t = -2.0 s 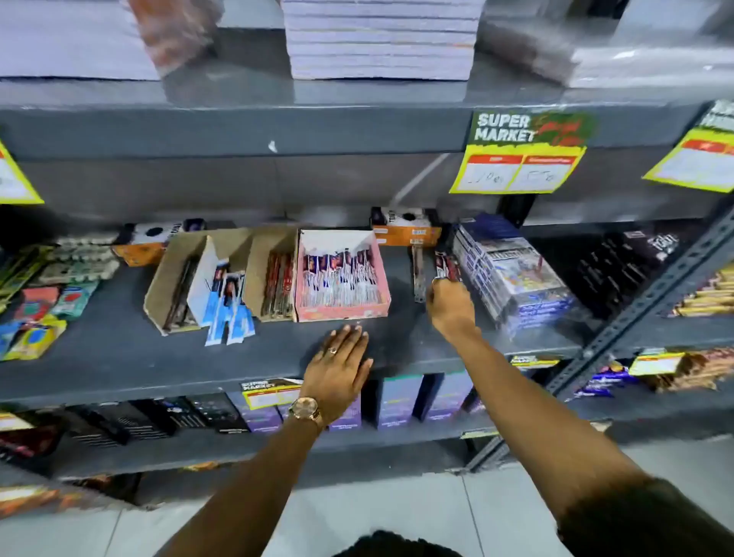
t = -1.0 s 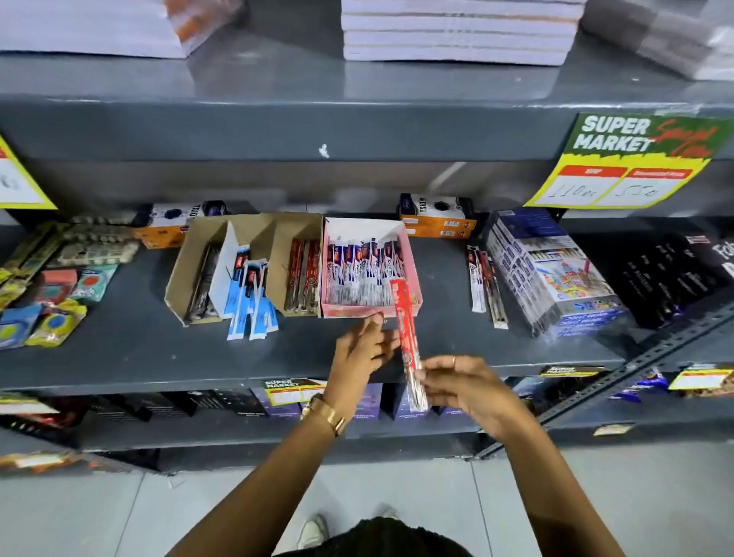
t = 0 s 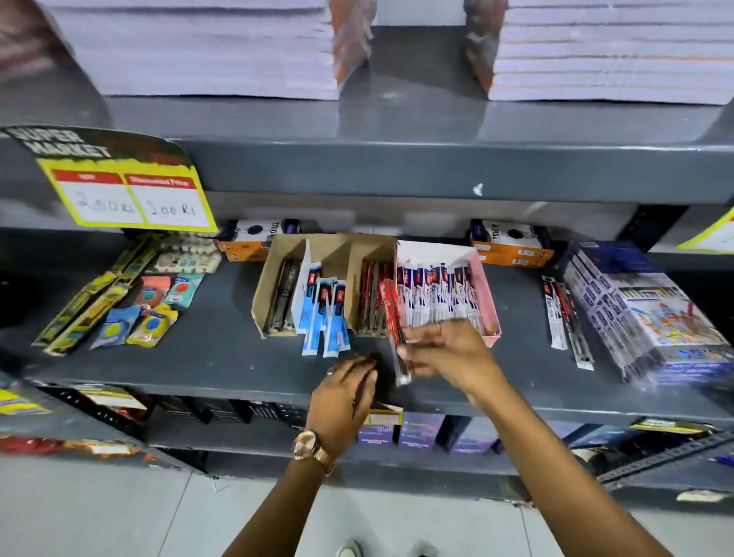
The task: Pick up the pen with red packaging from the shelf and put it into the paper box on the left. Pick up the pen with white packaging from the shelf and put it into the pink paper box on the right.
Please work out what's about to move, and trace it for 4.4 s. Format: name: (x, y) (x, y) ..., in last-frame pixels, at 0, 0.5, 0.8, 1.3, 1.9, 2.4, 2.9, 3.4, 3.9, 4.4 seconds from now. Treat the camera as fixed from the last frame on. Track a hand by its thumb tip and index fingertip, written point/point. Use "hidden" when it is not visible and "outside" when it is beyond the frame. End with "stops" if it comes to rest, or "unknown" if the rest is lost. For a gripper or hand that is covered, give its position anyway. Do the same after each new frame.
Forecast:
red-packaged pen: (395, 331) (386, 306) (382, 294) hidden hidden hidden hidden hidden hidden hidden
white-packaged pen: (554, 314) (554, 314) (554, 314) (554, 314) (523, 326) (509, 371) (450, 428) (471, 322) (457, 290) hidden
left hand: (372, 375)/(373, 366) (367, 384)/(371, 372) (382, 391)/(381, 366) (466, 385)/(456, 376) (466, 386)/(456, 372) (452, 352)/(461, 347) (433, 363)/(454, 381) (438, 357)/(436, 353) (431, 374)/(431, 357) (435, 367)/(431, 356)
right hand: (402, 356)/(405, 343) (366, 293)/(369, 278) (389, 292)/(388, 289) (546, 329)/(564, 328) (522, 352)/(541, 343) (509, 412)/(506, 401) (459, 462)/(451, 456) (474, 348)/(477, 338) (438, 312)/(447, 303) (576, 322)/(594, 319)

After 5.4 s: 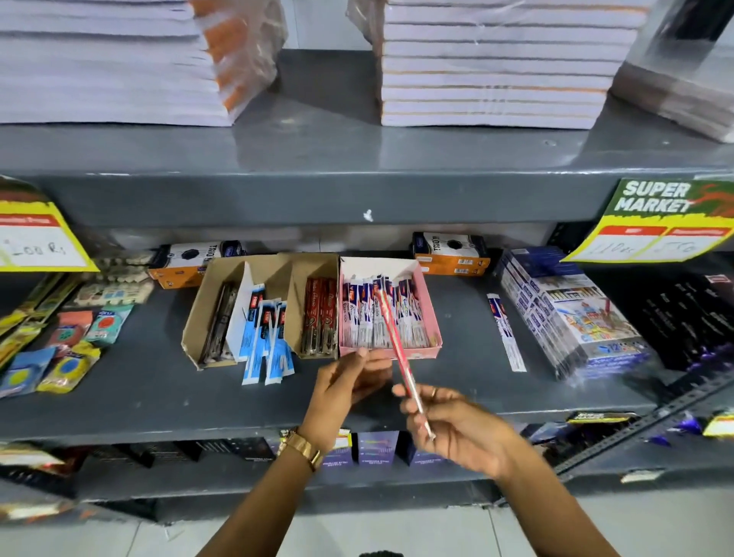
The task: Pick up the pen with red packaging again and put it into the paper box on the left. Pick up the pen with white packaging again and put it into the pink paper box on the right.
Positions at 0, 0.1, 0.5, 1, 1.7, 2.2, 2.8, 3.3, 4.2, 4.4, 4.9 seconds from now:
red-packaged pen: (405, 363) (390, 389) (372, 436) (377, 458) (358, 394) (316, 314) hidden hidden hidden hidden hidden
white-packaged pen: (506, 332) (506, 332) (506, 332) (506, 332) (506, 332) (506, 332) (506, 332) (504, 329) (492, 335) (456, 357) (399, 446)
left hand: (367, 355)/(384, 354) (360, 349)/(381, 353) (362, 379)/(362, 374) (363, 391)/(371, 388) (327, 374)/(338, 375) (299, 412)/(309, 389) (305, 412)/(314, 395) (387, 407)/(385, 388) (385, 403)/(388, 383) (388, 382)/(391, 364) (378, 376)/(395, 389)
right hand: (411, 423)/(393, 400) (391, 459)/(373, 426) (386, 440)/(370, 452) (379, 483)/(382, 472) (366, 421)/(362, 404) (319, 311)/(324, 294) (348, 310)/(342, 309) (488, 354)/(510, 356) (488, 361)/(496, 356) (461, 393)/(460, 382) (404, 477)/(404, 472)

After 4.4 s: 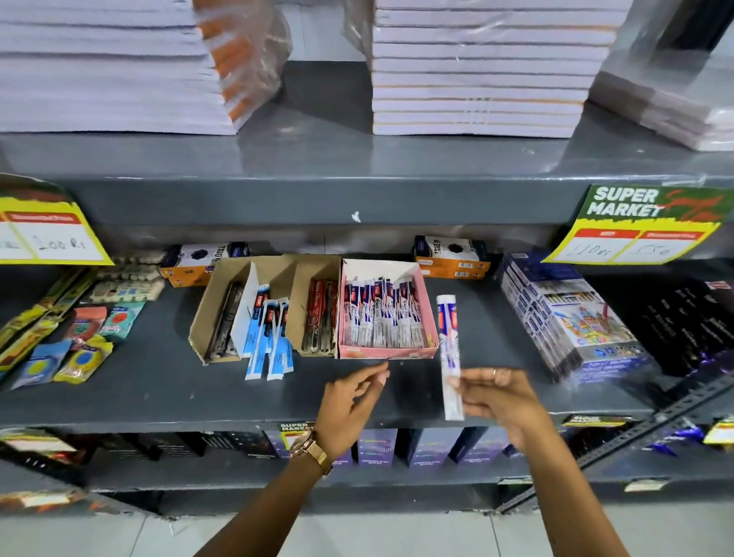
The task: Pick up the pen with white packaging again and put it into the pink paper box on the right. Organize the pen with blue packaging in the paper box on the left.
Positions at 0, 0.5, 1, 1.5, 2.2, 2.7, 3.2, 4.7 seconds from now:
white-packaged pen: (451, 357) (393, 442) (400, 345) (410, 309) hidden hidden hidden hidden
bunch of blue-packaged pens: (268, 335) (268, 335) (268, 335) (268, 335) (268, 335) (261, 324) (260, 315) (271, 316)
left hand: (384, 379)/(388, 363) (375, 374)/(391, 387) (350, 362)/(373, 373) (347, 379)/(366, 385) (224, 408)/(232, 400) (244, 402)/(252, 395) (259, 361)/(263, 317) (265, 379)/(283, 355)
right hand: (454, 392)/(453, 380) (397, 472)/(397, 466) (407, 368)/(407, 358) (401, 326)/(406, 316) (248, 400)/(252, 399) (266, 378)/(272, 377) (292, 377)/(288, 367) (318, 392)/(313, 374)

